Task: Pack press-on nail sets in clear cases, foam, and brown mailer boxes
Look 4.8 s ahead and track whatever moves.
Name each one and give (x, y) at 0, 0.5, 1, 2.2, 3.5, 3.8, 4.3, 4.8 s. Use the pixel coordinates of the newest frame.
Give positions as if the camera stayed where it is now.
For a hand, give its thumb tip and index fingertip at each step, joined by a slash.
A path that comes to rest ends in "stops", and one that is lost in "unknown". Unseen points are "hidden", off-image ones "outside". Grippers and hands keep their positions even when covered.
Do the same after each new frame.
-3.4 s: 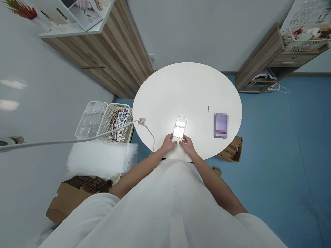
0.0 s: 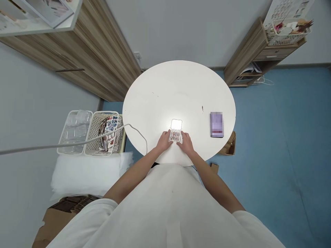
clear plastic hinged case: (176, 130) (175, 132) (172, 135) (164, 147) (161, 148) (163, 151) (166, 146) (173, 146)
pink press-on nail set: (175, 136) (175, 138) (172, 141) (161, 154) (160, 149) (162, 151) (166, 147) (173, 146)
left hand: (172, 142)/(171, 131) (172, 139)/(170, 136) (169, 139)/(167, 138) (157, 151)/(161, 145) (156, 149)/(160, 147) (157, 149)/(162, 149) (164, 151)/(166, 145) (170, 148)/(171, 143)
right hand: (178, 143)/(180, 132) (178, 142)/(180, 134) (176, 145)/(179, 137) (169, 145)/(172, 138) (170, 152)/(171, 143) (169, 155)/(175, 146) (171, 151)/(177, 143) (177, 150)/(181, 141)

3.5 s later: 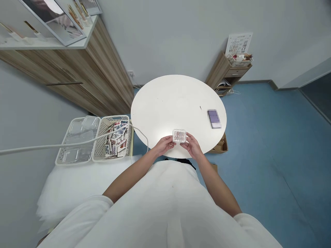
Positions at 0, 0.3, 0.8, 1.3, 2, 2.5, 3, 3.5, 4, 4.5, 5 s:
clear plastic hinged case: (179, 136) (181, 138) (183, 135) (186, 135) (172, 135) (148, 134) (147, 133) (142, 125) stops
pink press-on nail set: (179, 136) (181, 138) (183, 135) (187, 136) (173, 135) (149, 134) (147, 134) (142, 127) stops
left hand: (173, 139)/(176, 138) (175, 138)/(178, 139) (180, 140)/(179, 137) (184, 139)/(182, 136) (172, 141)/(166, 136) (150, 138)/(145, 135) (148, 138)/(144, 136) (143, 131)/(139, 129) (144, 132)/(138, 128) (146, 140)/(141, 137) (155, 158)/(153, 156)
right hand: (187, 137)/(185, 133) (187, 141)/(188, 135) (187, 139)/(188, 133) (191, 138)/(191, 132) (176, 137)/(176, 132) (152, 138)/(152, 134) (150, 138)/(154, 132) (144, 131)/(148, 125) (143, 132)/(149, 125) (153, 139)/(155, 129) (167, 150)/(165, 147)

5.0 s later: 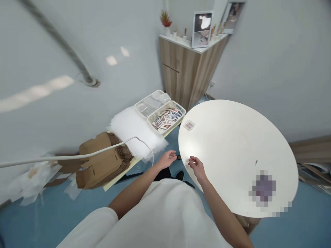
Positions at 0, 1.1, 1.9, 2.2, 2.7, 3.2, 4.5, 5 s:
white foam sheet: hidden (130, 131) (132, 129) (135, 132) (136, 133) (139, 135) (207, 151) (207, 156)
left hand: (177, 157)/(176, 153) (142, 145)/(143, 142) (142, 136)/(145, 136) (140, 137)/(142, 139) (135, 137)/(139, 140) (134, 140)/(135, 140) (197, 150)/(201, 148) (198, 156)/(202, 152)
right hand: (190, 161)/(190, 157) (151, 152)/(153, 148) (144, 145)/(141, 138) (143, 141)/(141, 137) (143, 132)/(146, 130) (148, 128)/(145, 124) (217, 169)/(230, 162) (216, 174)/(227, 167)

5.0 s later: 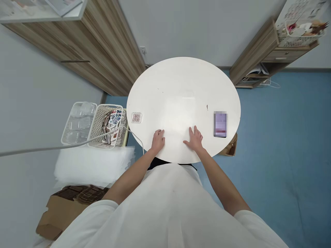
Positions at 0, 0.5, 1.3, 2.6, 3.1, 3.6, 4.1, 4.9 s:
clear plastic hinged case: (137, 118) (137, 118) (137, 118) (177, 133) (177, 136) stops
pink press-on nail set: (137, 118) (137, 118) (137, 118) (177, 134) (177, 136) stops
left hand: (163, 138)/(164, 131) (167, 145)/(169, 138) (145, 132)/(141, 124) (171, 140)/(173, 133) (173, 143)/(174, 138) (170, 150)/(171, 142) (162, 148)/(166, 147) (163, 137)/(163, 139)
right hand: (185, 140)/(190, 128) (185, 145)/(182, 140) (161, 136)/(161, 129) (180, 144)/(182, 134) (182, 147)/(180, 137) (179, 152)/(178, 147) (177, 153)/(178, 150) (186, 141)/(186, 144)

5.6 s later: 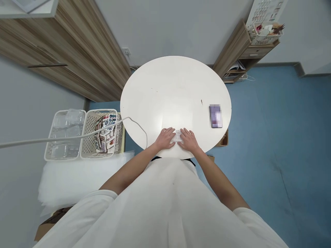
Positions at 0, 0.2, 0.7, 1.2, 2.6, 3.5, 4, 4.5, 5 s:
white foam sheet: (176, 124) (176, 125) (174, 127) (175, 126) (174, 129) (173, 130) (173, 130) (174, 131) (174, 135)
left hand: (173, 143)/(177, 137) (174, 143)/(177, 136) (173, 143)/(175, 141) (169, 134)/(169, 133) (172, 145)/(173, 136) (160, 133)/(158, 137) (160, 133)/(160, 135) (173, 143)/(175, 135) (173, 151)/(178, 140)
right hand: (180, 143)/(179, 138) (179, 143)/(179, 137) (178, 144)/(178, 140) (181, 133)/(180, 131) (178, 145)/(177, 139) (183, 133)/(184, 135) (185, 133)/(184, 132) (184, 134)/(189, 128) (185, 138)/(187, 139)

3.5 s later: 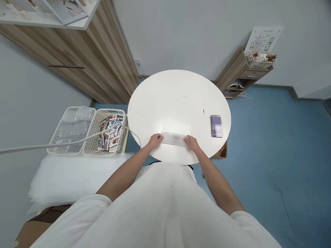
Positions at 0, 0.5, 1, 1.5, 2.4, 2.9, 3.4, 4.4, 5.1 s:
left hand: (163, 138)/(160, 141) (162, 138)/(162, 140) (174, 148)/(177, 140) (174, 156)/(179, 146) (185, 153)/(184, 142) (183, 155)/(183, 145) unknown
right hand: (185, 139)/(185, 142) (186, 140)/(185, 138) (185, 140)/(190, 136) (186, 145)/(188, 146) (186, 143)/(183, 139) (185, 147)/(184, 136) (183, 147)/(182, 135) (181, 143)/(179, 138) (182, 150)/(180, 137)

